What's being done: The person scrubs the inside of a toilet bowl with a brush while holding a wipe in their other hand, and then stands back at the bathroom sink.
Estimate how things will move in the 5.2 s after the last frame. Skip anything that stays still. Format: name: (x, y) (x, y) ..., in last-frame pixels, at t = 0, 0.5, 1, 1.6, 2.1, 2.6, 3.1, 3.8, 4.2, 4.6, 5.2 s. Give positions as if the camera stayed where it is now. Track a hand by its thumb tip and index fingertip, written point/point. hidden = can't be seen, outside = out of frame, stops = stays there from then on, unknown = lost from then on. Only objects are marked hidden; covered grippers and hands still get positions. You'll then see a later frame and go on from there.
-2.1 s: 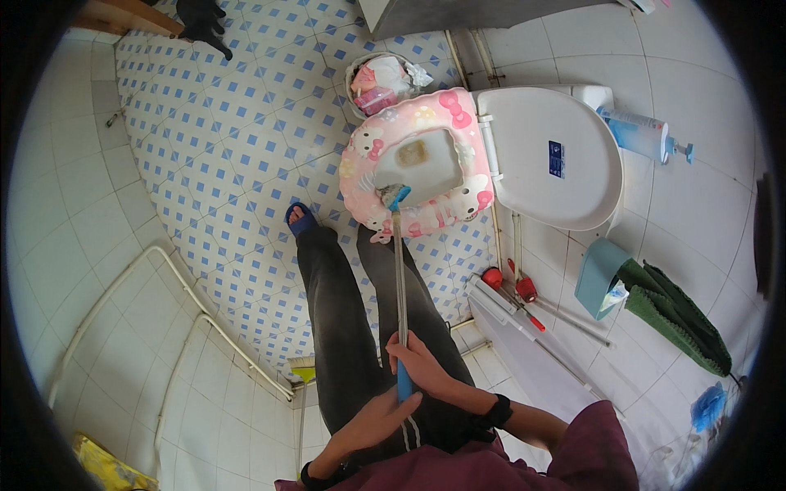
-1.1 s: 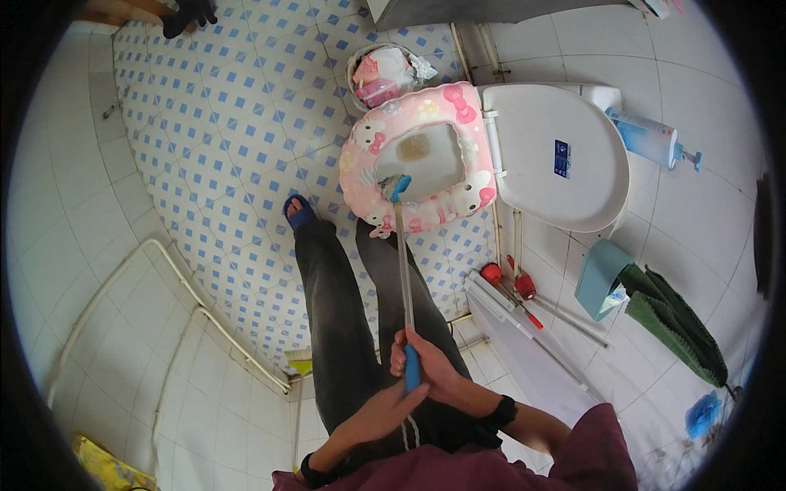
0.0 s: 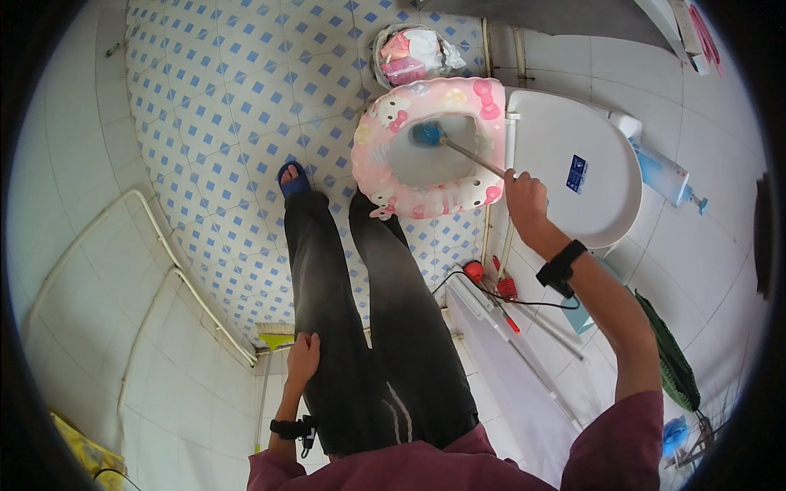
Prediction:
toilet brush with blue head and grip: (474, 157) (477, 151) (477, 151) (482, 157) (479, 147) (477, 166) (477, 151) (475, 161) (470, 175) (472, 163) (476, 149)
right hand: (517, 191)/(517, 181) (508, 164)/(514, 167) (507, 158)/(511, 175) (510, 175)/(515, 180) (508, 163)/(522, 166) (498, 170)/(511, 191) (501, 166)/(514, 171) (504, 184)/(508, 180) (478, 194)/(483, 203) (496, 189)/(503, 189) (503, 161)/(502, 157)

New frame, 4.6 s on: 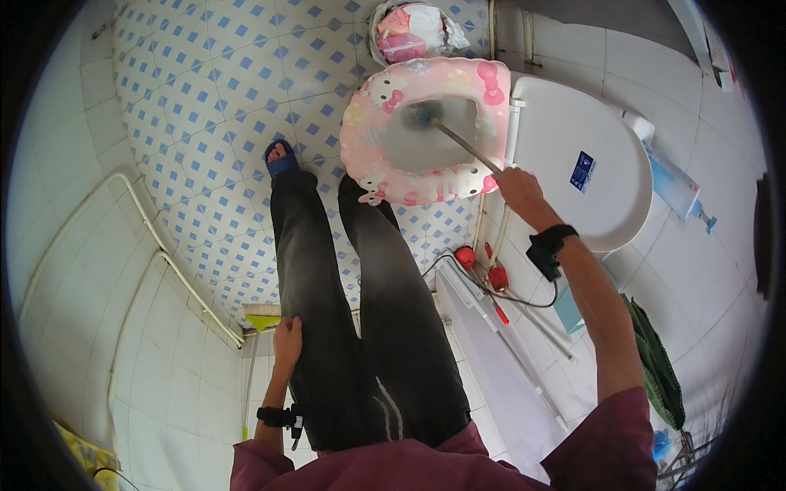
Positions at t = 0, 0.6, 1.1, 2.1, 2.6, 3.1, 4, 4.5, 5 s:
toilet brush with blue head and grip: (470, 150) (476, 135) (475, 151) (440, 152) (450, 151) (447, 158) (471, 156) (476, 178) (465, 162)
right hand: (495, 179)/(502, 179) (504, 150)/(504, 146) (495, 172)/(502, 181) (436, 160)/(441, 173) (450, 157)/(456, 167) (456, 194)/(458, 196) (495, 187)/(497, 182) (485, 199)/(479, 210) (469, 185)/(468, 196)

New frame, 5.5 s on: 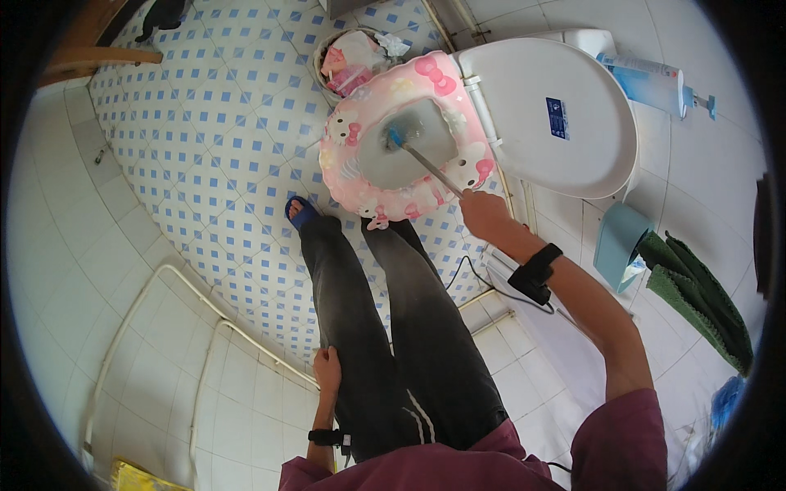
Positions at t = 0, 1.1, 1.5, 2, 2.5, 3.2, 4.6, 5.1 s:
toilet brush with blue head and grip: (434, 171) (438, 141) (450, 128) (444, 170) (443, 166) (447, 191) (444, 147) (421, 142)
right hand: (462, 206)/(474, 205) (465, 162)/(471, 155) (472, 127)/(496, 136) (462, 187)/(476, 203) (463, 190)/(467, 184) (477, 223)/(481, 242) (480, 170)/(486, 161) (463, 149)/(458, 144)

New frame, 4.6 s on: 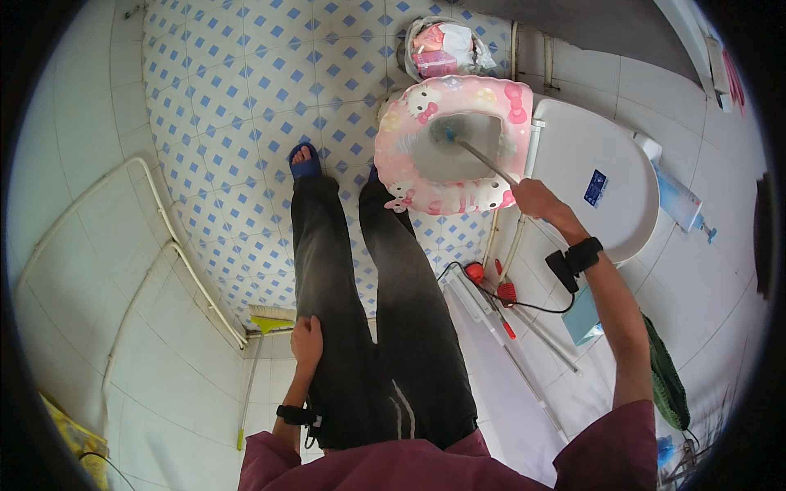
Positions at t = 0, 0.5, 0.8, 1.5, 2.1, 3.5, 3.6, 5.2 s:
toilet brush with blue head and grip: (490, 164) (479, 151) (485, 136) (481, 138) (473, 171) (486, 139) (484, 136) (492, 171)
left hand: (314, 317)/(311, 324) (311, 319)/(310, 327) (310, 321)/(310, 330) (278, 178)/(275, 176) (294, 153)/(292, 152) (300, 154)/(299, 153) (300, 155)/(299, 153) unknown
right hand: (513, 198)/(519, 193) (514, 175)/(511, 169) (516, 146)/(517, 142) (504, 146)/(518, 150) (489, 179)/(498, 196) (503, 146)/(505, 147) (501, 144)/(503, 145) (525, 200)/(530, 200)

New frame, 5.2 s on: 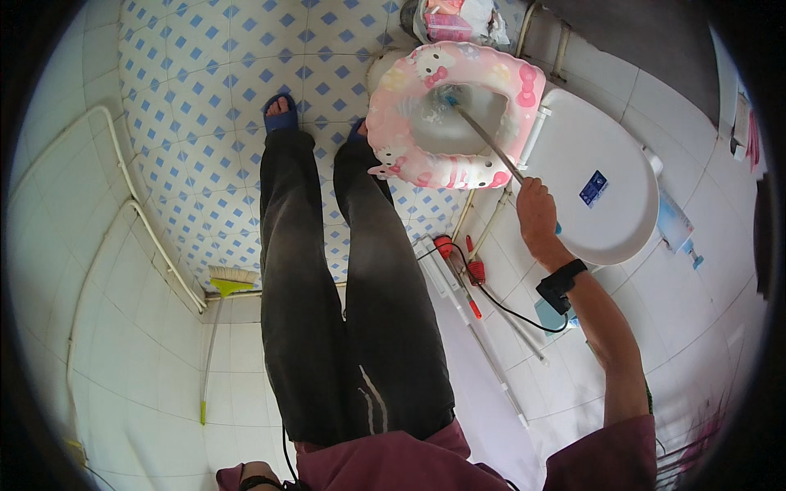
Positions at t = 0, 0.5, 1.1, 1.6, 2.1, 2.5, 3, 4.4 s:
toilet brush with blue head and grip: (497, 152) (476, 163) (477, 162) (486, 129) (487, 155) (466, 160) (489, 161) (487, 119)
right hand: (526, 189)/(532, 190) (486, 192)/(483, 207) (496, 200)/(503, 203) (502, 144)/(515, 159) (505, 167)/(501, 183) (482, 182)/(476, 186) (504, 193)/(512, 201) (496, 132)/(506, 130)

